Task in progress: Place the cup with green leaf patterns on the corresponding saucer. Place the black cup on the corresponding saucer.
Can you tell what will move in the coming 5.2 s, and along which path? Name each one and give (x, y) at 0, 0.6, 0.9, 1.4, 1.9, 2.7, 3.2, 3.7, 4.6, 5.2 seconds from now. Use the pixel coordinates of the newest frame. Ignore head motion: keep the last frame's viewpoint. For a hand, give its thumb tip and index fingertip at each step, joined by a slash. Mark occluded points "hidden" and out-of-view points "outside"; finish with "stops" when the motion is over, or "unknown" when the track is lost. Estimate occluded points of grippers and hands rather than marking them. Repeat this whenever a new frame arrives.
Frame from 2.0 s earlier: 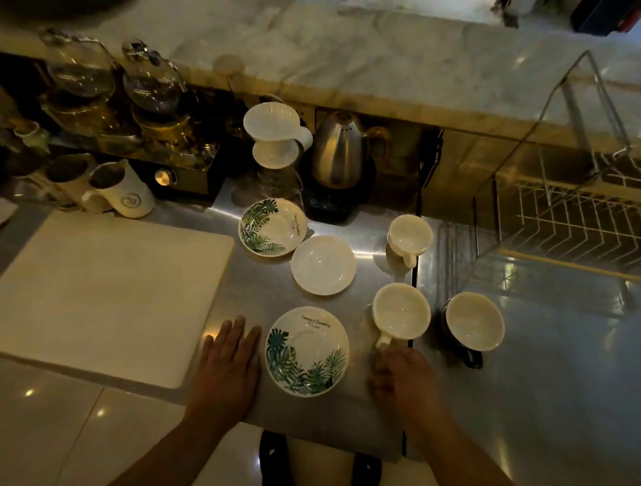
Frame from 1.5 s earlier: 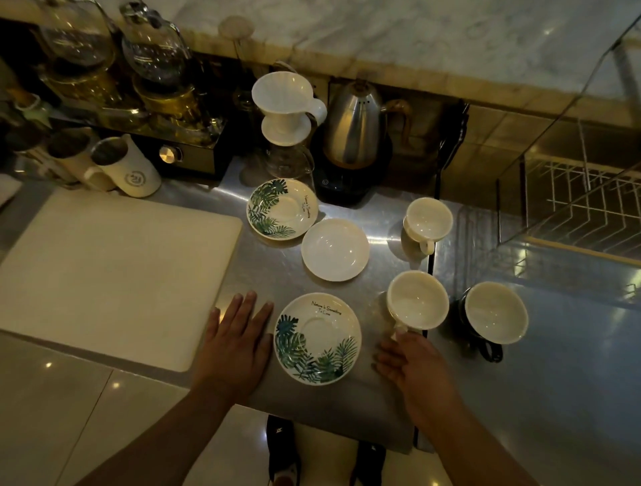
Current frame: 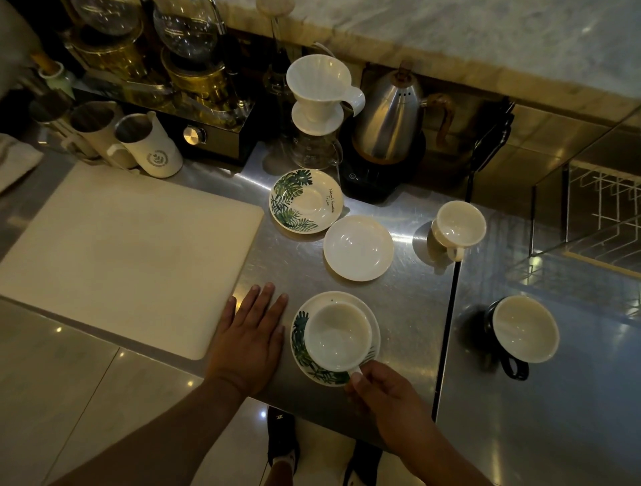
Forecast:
black cup with white interior: (523, 331) (523, 331) (523, 331) (523, 331) (520, 330) (373, 233) (314, 181) (305, 184) stops
right hand: (353, 373)/(346, 383) (350, 375)/(346, 387) (390, 365)/(382, 372) (476, 377)/(475, 370) (502, 360)/(489, 358) (381, 268)/(367, 273) (322, 205)/(313, 219) (311, 205)/(304, 216) (311, 215)/(306, 228) (398, 255)/(393, 247)

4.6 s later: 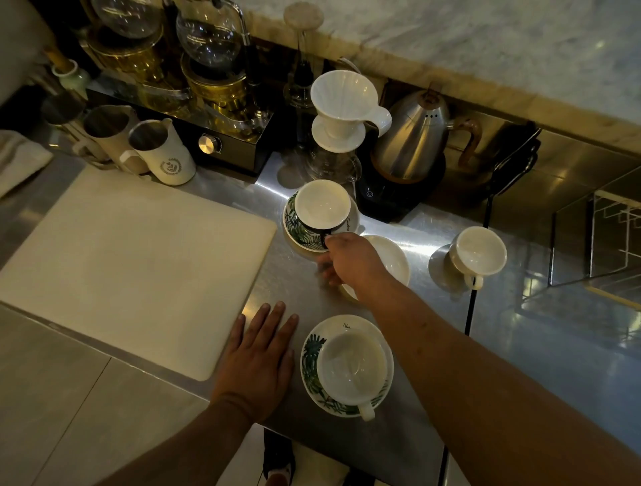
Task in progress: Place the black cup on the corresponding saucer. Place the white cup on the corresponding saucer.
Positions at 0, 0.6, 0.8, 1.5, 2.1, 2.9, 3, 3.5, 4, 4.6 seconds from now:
small white cup: (479, 253) (479, 253) (479, 253) (479, 254) (443, 247) (385, 263) (385, 264) stops
left hand: (291, 348)/(290, 315) (289, 349)/(291, 315) (290, 348)/(290, 315) (291, 348)/(290, 315) (290, 348)/(291, 315) (290, 348)/(291, 315) (290, 348)/(290, 315) (290, 348)/(290, 315) (291, 350)/(291, 315) (304, 351)/(301, 322)
right hand: (328, 236)/(322, 249) (419, 284)/(414, 275) (448, 305)/(445, 300) (477, 279)/(472, 283) (447, 277)/(435, 280) (400, 292)/(388, 300) (399, 293)/(386, 302) (394, 293)/(381, 302) (400, 295)/(399, 294) (379, 369)/(384, 340)

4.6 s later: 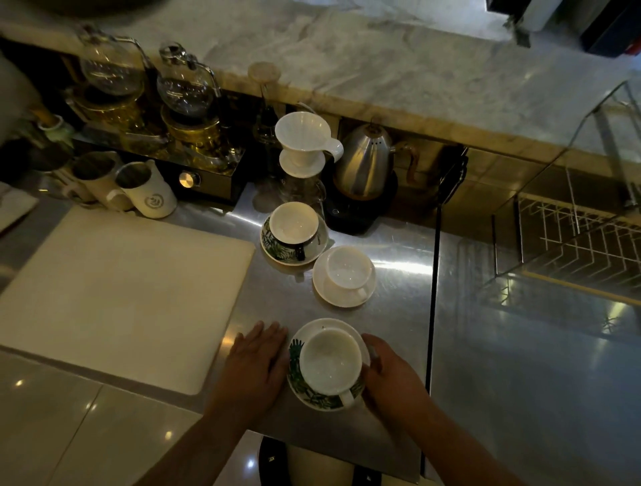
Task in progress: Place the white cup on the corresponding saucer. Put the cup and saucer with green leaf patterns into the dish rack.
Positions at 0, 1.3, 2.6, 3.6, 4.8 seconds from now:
large white cup: (330, 362) (345, 371) (638, 342) outside outside
larger green leaf saucer: (327, 365) (340, 374) (601, 357) outside outside
left hand: (286, 351)/(283, 329) (320, 368)/(319, 338) (547, 343)/(564, 300) outside outside
right hand: (354, 359)/(357, 334) (384, 383)/(375, 360) outside outside outside

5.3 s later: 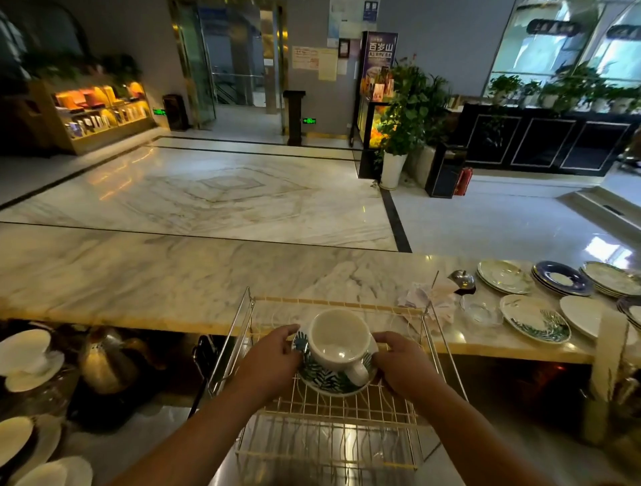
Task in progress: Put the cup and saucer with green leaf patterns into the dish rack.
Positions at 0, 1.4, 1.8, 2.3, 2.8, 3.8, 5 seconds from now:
large white cup: (339, 341) (334, 344) (338, 347) (321, 338) (292, 313) (286, 303) (286, 303)
larger green leaf saucer: (335, 358) (332, 358) (334, 360) (320, 351) (292, 326) (287, 318) (287, 318)
left hand: (299, 351)/(298, 322) (314, 375)/(302, 348) (345, 439)/(332, 377) (325, 436)/(317, 373) (302, 391)/(280, 340) (304, 403)/(286, 346) outside
right hand: (371, 356)/(366, 340) (372, 370)/(365, 361) (377, 409)/(368, 366) (352, 405)/(345, 360) (312, 371)/(312, 334) (308, 400)/(314, 349) outside

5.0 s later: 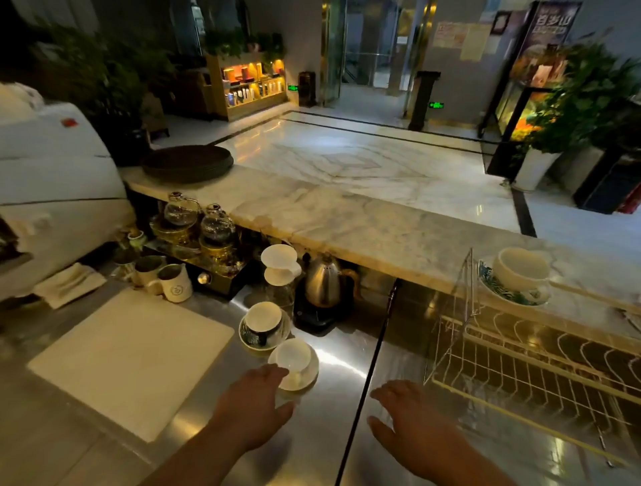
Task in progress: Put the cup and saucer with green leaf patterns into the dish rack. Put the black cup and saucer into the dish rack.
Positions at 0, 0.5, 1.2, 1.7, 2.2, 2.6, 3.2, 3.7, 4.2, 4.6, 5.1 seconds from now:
black cup with white interior: (263, 321) (263, 321) (263, 321) (264, 320) (262, 315) (266, 307) (331, 323) (456, 353) (593, 373) outside (619, 331)
smaller green leaf saucer: (264, 330) (264, 330) (264, 327) (266, 331) (264, 326) (265, 319) (329, 339) (447, 373) (573, 392) (626, 364) (606, 346)
left hand: (294, 401)/(286, 365) (251, 384)/(242, 353) (239, 324)/(239, 319) (245, 318)/(244, 316) (244, 314)/(243, 310) (245, 304)/(245, 298) (303, 331)/(304, 318) (411, 354)/(411, 343) (536, 369)/(537, 357) (600, 346)/(591, 334) (583, 326)/(573, 316)
right hand: (366, 414)/(366, 386) (310, 368)/(312, 348) (276, 326)/(282, 323) (279, 321)/(283, 319) (282, 315)/(285, 314) (289, 311)/(288, 304) (363, 334)/(360, 318) (496, 387)/(484, 355) (634, 410)/(623, 383) outside (639, 353)/(626, 334)

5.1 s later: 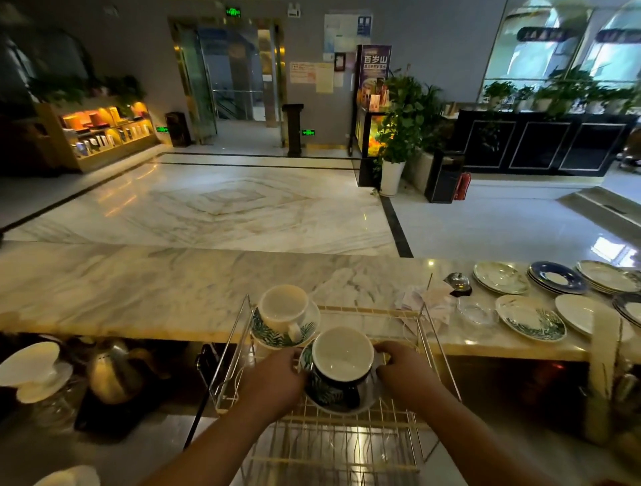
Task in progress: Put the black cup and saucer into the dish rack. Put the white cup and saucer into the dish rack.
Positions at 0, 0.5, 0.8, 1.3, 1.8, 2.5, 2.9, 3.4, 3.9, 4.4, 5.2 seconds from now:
black cup with white interior: (343, 360) (345, 353) (345, 352) (346, 352) (363, 341) (384, 328) (388, 321) (389, 319) (384, 325) (384, 325) hidden
smaller green leaf saucer: (342, 376) (343, 368) (343, 367) (344, 365) (360, 353) (381, 340) (386, 332) (386, 330) (381, 336) (381, 336) hidden
left hand: (314, 364)/(316, 352) (319, 357)/(319, 353) (321, 360)/(315, 346) (330, 444)/(317, 371) (353, 430)/(338, 361) (376, 407)/(359, 349) (378, 385)/(368, 342) (375, 395)/(365, 348) (313, 455)/(313, 393) outside outside
right hand: (376, 370)/(369, 350) (376, 364)/(371, 343) (378, 363)/(375, 340) (363, 425)/(368, 375) (377, 407)/(382, 362) (382, 412)/(392, 365) (387, 390)/(395, 348) (377, 388)/(390, 347) (324, 464)/(338, 401) outside/(187, 475) outside

